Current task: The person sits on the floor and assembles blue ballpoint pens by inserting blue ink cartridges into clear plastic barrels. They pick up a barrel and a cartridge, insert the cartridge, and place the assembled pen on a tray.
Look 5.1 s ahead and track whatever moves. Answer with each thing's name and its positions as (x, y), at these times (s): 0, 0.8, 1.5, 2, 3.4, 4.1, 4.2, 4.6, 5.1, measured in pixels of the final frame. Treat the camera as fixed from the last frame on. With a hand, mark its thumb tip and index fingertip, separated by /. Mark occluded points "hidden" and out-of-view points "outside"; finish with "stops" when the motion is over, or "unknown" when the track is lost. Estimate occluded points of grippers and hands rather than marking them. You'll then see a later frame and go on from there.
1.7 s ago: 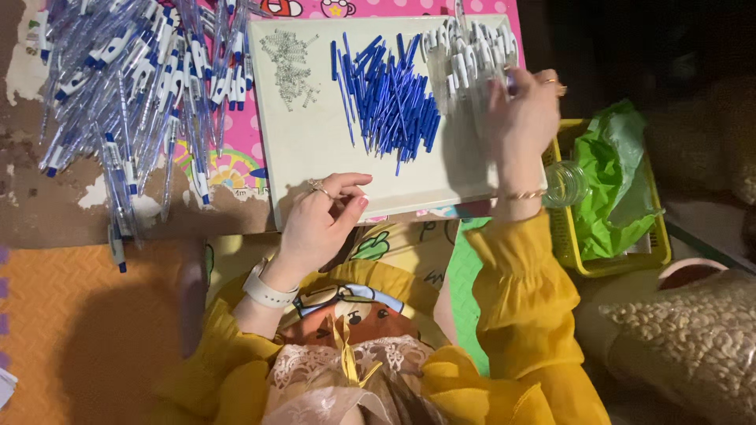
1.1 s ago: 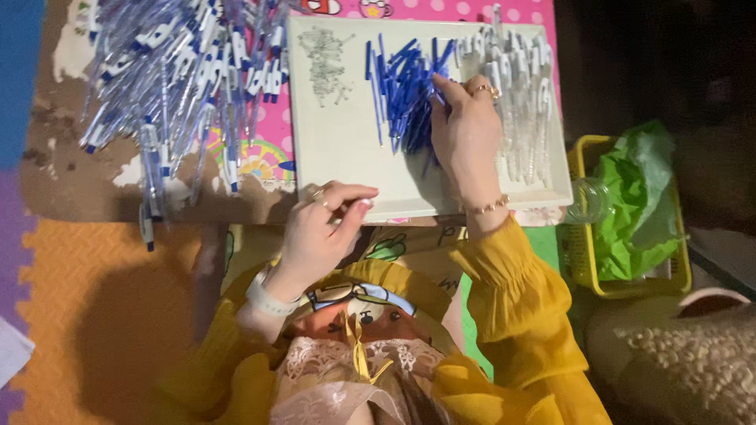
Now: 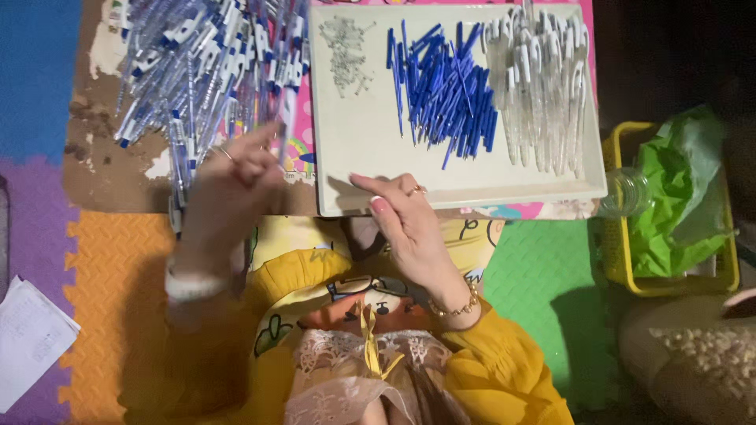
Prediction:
clear pen barrel with white clip: (287, 130) (367, 200) (365, 189) (374, 203) (346, 145) (351, 117) (375, 139) (388, 140) (393, 152)
blue pen insert with thick end: hidden hidden hidden (427, 163) (442, 176) (410, 181) (405, 179) (483, 103) hidden
thin blue ink cartridge: hidden hidden hidden (472, 155) (507, 180) (448, 181) (456, 178) (518, 100) (448, 190)
left hand: (285, 179)/(280, 140) (347, 230)/(366, 188) (347, 220)/(358, 179) (348, 219)/(369, 208) (351, 132)/(321, 154) (342, 118)/(341, 109) (358, 140)/(364, 126) (382, 161)/(387, 142) (398, 159)/(401, 150)
right hand: (379, 203)/(354, 177) (381, 202)/(382, 191) (405, 187)/(399, 181) (467, 148)/(441, 148) (473, 158)/(463, 159) (424, 174)/(418, 166) (427, 168)/(421, 164) (486, 102)/(484, 94) (416, 182)/(426, 150)

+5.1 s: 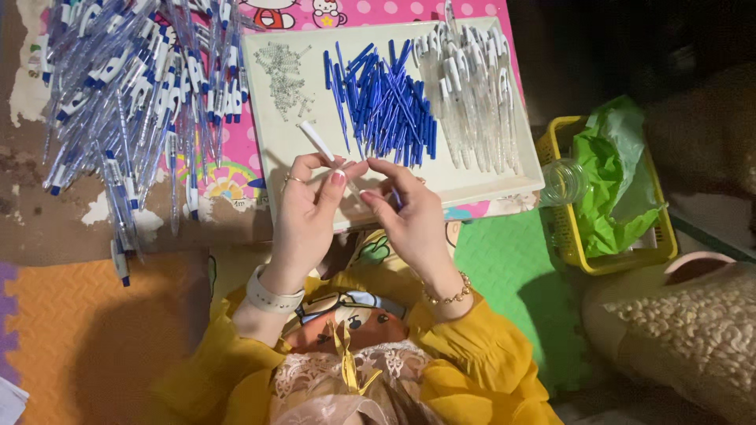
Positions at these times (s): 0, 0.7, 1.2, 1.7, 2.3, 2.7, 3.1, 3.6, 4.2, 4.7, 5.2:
clear pen barrel with white clip: (337, 166) (498, 129) hidden hidden hidden hidden hidden hidden hidden hidden hidden
clear pen barrel with white clip: hidden hidden hidden hidden (264, 194) (302, 199) (312, 208) (321, 215) (323, 220) (329, 231) (314, 207)
left hand: (341, 173)/(344, 164) (294, 211)/(270, 173) (195, 155)/(202, 149) (201, 112)/(223, 93) (223, 195)/(268, 178) (315, 207)/(308, 167) (321, 224)/(317, 172) (323, 232)/(322, 178) (323, 235)/(312, 189) (334, 246)/(324, 203) (307, 225)/(315, 188)
right hand: (364, 192)/(370, 161) (485, 121)/(495, 107) (384, 172)/(369, 153) (385, 174)/(371, 161) (327, 211)/(322, 207) (349, 202)/(345, 194) (335, 213)/(328, 205) (338, 219)/(327, 211) (336, 218)/(326, 213) (341, 224)/(336, 218) (347, 204)/(342, 193)

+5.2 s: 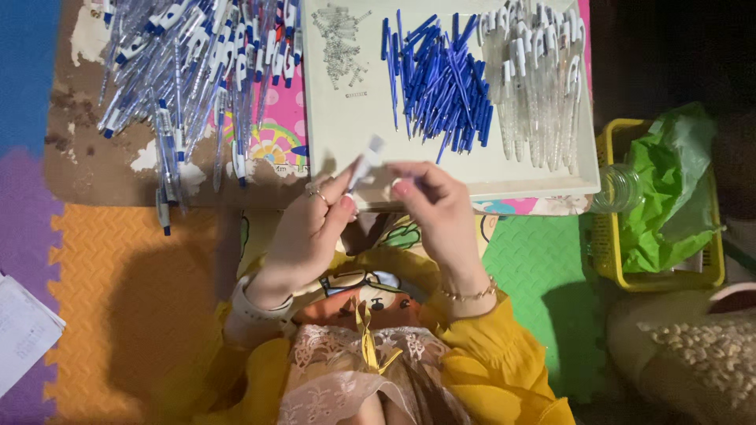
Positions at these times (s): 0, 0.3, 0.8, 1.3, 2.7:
clear pen barrel with white clip: (357, 179) (368, 194) (377, 195) (377, 196) (353, 142)
thin blue ink cartridge: hidden (426, 166) (456, 172) (448, 168) (466, 151)
left hand: (349, 197)/(360, 160) (356, 201)/(375, 204) (360, 208)/(369, 234) (362, 208)/(368, 235) (363, 156)/(363, 140)
right hand: (392, 181)/(387, 169) (401, 163)/(391, 159) (415, 163)/(406, 157) (408, 162)/(394, 161) (430, 146)/(433, 139)

